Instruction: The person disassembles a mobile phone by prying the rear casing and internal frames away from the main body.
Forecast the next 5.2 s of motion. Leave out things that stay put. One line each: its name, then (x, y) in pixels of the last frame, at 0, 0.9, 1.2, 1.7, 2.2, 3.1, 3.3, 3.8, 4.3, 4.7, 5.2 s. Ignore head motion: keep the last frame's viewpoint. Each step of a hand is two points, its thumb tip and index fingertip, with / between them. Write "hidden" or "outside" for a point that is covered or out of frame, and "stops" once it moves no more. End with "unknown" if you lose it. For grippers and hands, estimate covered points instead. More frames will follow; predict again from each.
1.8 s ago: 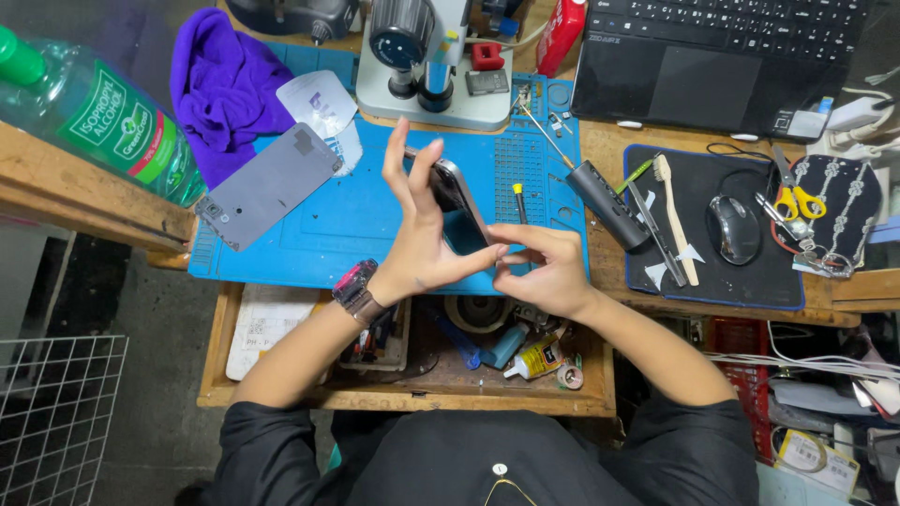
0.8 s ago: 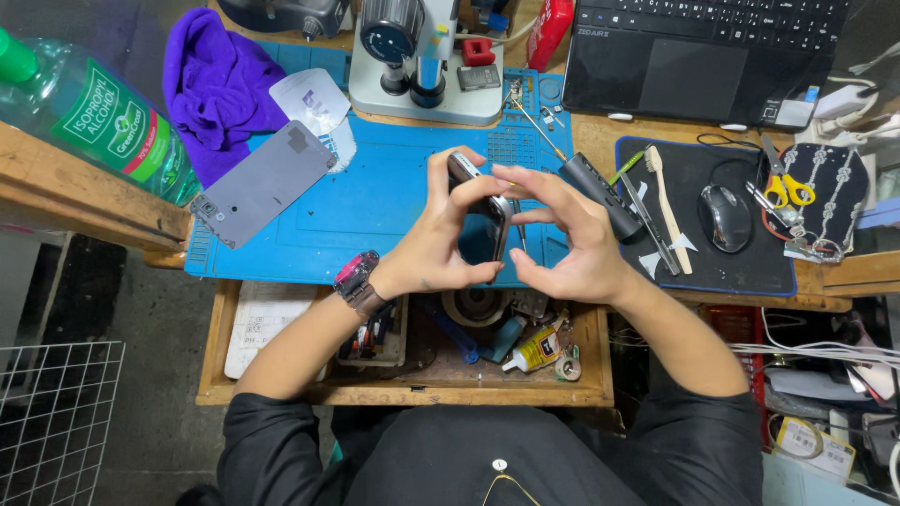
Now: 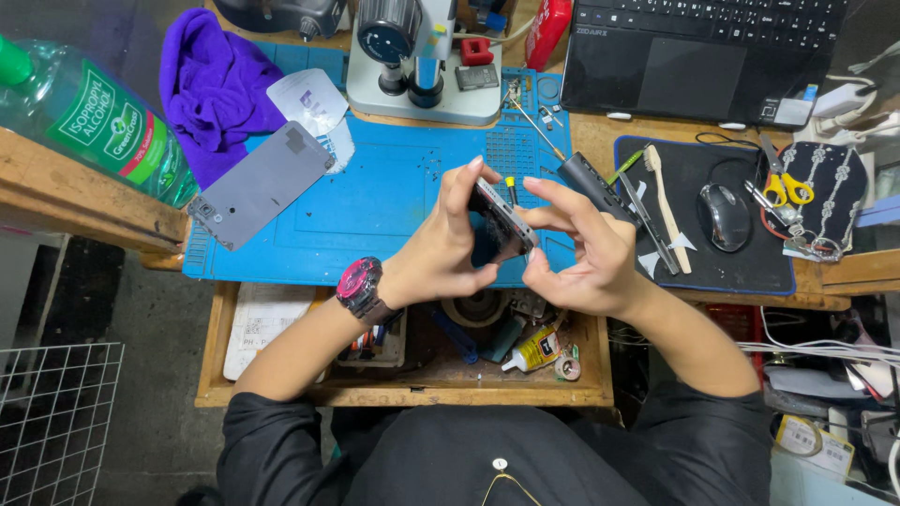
smartphone with back cover removed: (501, 218) (465, 217) (469, 223) (469, 231) (459, 240) (473, 258) stops
left hand: (497, 268)/(477, 159) (499, 248)/(529, 234) (496, 243)/(515, 229) (488, 244)/(508, 246) (489, 263)/(505, 262) (442, 281)/(455, 205) (443, 284)/(452, 204) (454, 282)/(455, 213) (466, 279)/(457, 220) (462, 283)/(454, 214) (453, 289)/(451, 219)
right hand: (533, 247)/(540, 180) (539, 254)/(518, 197) (540, 257)/(522, 216) (539, 263)/(516, 225) (544, 282)/(530, 266) (531, 303)/(529, 290) (530, 300)/(527, 289) (523, 287)/(508, 266) (514, 284)/(493, 260) (529, 290)/(501, 261) (525, 294)/(500, 270)

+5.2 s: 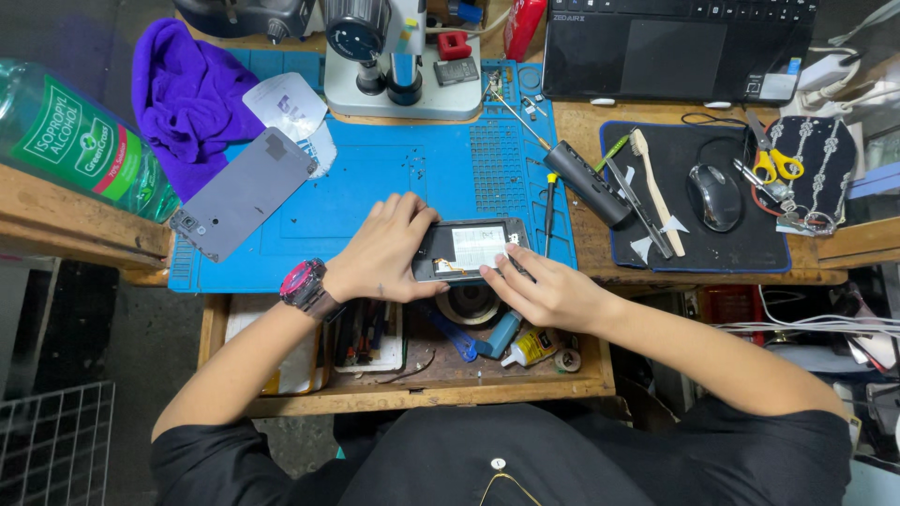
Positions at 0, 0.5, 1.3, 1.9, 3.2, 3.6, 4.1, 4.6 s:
right hand: (512, 288)/(486, 265) (528, 279)/(521, 268) (543, 238)/(539, 217) (520, 267)/(523, 220) (533, 269)/(509, 220) (538, 272)/(514, 252) (537, 273)/(519, 268) (535, 272)/(507, 269)

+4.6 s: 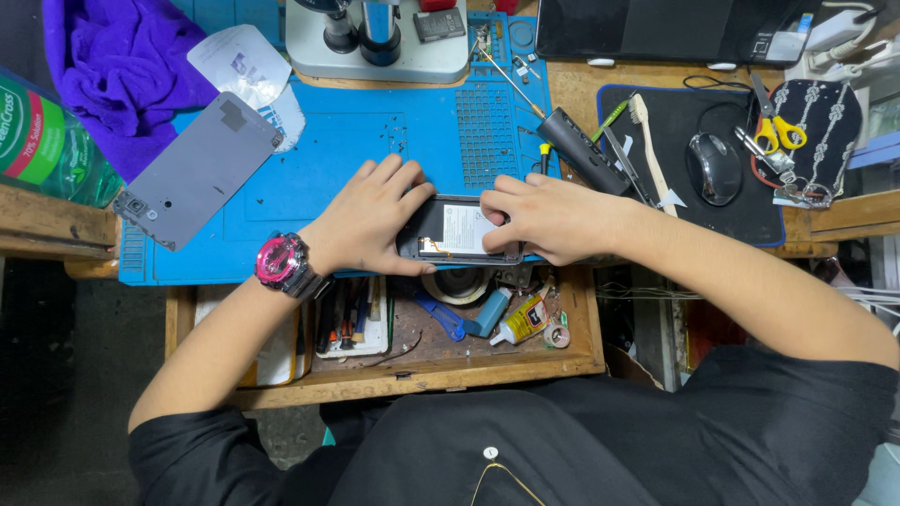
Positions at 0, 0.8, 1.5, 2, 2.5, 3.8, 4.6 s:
right hand: (528, 253)/(498, 251) (529, 257)/(504, 254) (526, 254)/(504, 252) (530, 254)/(499, 227) (529, 253)/(503, 212) (514, 262)/(516, 202) (511, 264)/(524, 205)

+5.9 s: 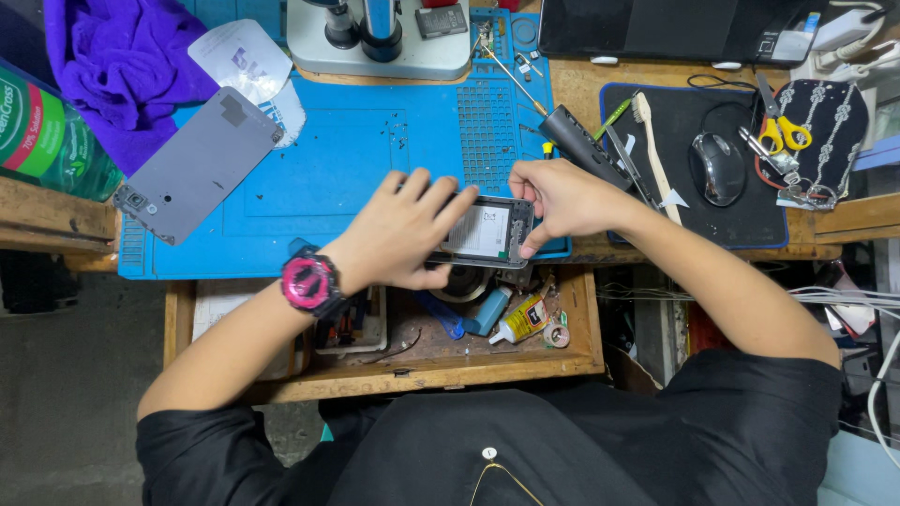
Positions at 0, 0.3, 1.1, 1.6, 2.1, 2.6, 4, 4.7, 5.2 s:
left hand: (441, 270)/(463, 190) (485, 266)/(488, 199) (492, 265)/(508, 223) (489, 260)/(497, 229) (491, 264)/(493, 237) (487, 267)/(496, 237) (501, 264)/(490, 210) (408, 271)/(427, 176) (410, 275)/(423, 186)
right hand: (525, 259)/(524, 201) (518, 256)/(515, 199) (532, 258)/(524, 244) (524, 250)/(527, 245) (522, 257)/(526, 247) (530, 252)/(531, 244) (528, 256)/(536, 247) (504, 269)/(506, 210) (488, 267)/(477, 195)

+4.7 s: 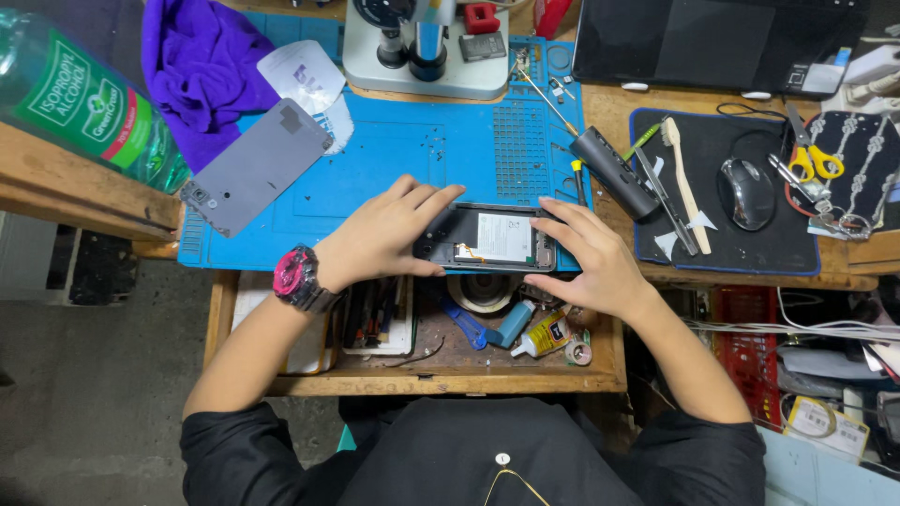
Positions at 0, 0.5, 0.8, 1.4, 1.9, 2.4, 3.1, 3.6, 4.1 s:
left hand: (437, 275)/(461, 186) (438, 278)/(457, 195) (440, 277)/(453, 196) (438, 273)/(446, 196) (428, 275)/(420, 198) (429, 272)/(456, 193) (436, 276)/(472, 199) (437, 276)/(457, 199) (442, 278)/(430, 198)
right hand: (529, 279)/(534, 221) (513, 275)/(507, 206) (511, 276)/(503, 208) (511, 275)/(494, 208) (509, 277)/(495, 207) (511, 275)/(496, 204) (509, 276)/(497, 205) stops

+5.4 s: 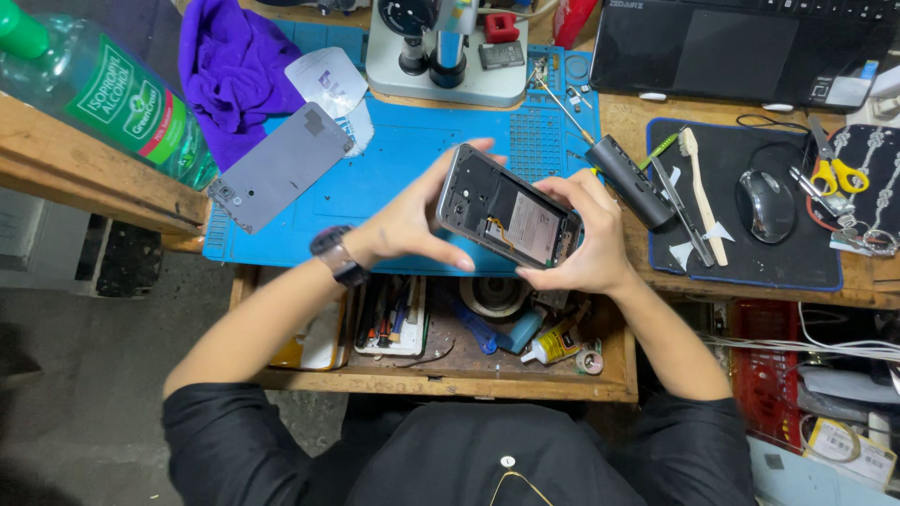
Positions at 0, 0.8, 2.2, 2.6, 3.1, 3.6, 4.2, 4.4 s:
smartphone with back cover removed: (508, 211) (488, 195) (477, 187) (481, 192) (485, 190) (488, 191) (486, 189) (487, 197)
left hand: (467, 273)/(487, 142) (511, 216)/(485, 142) (487, 196)/(509, 173) (479, 203)/(516, 184) (489, 204)/(501, 180) (490, 201)/(504, 184) (489, 205)/(502, 182) (504, 221)/(476, 161)
right hand: (521, 265)/(541, 188) (518, 261)/(519, 227) (539, 227)/(536, 198) (543, 233)/(536, 195) (546, 226)/(526, 187) (531, 209)/(524, 204) (518, 198)/(504, 175) (536, 206)/(527, 113)

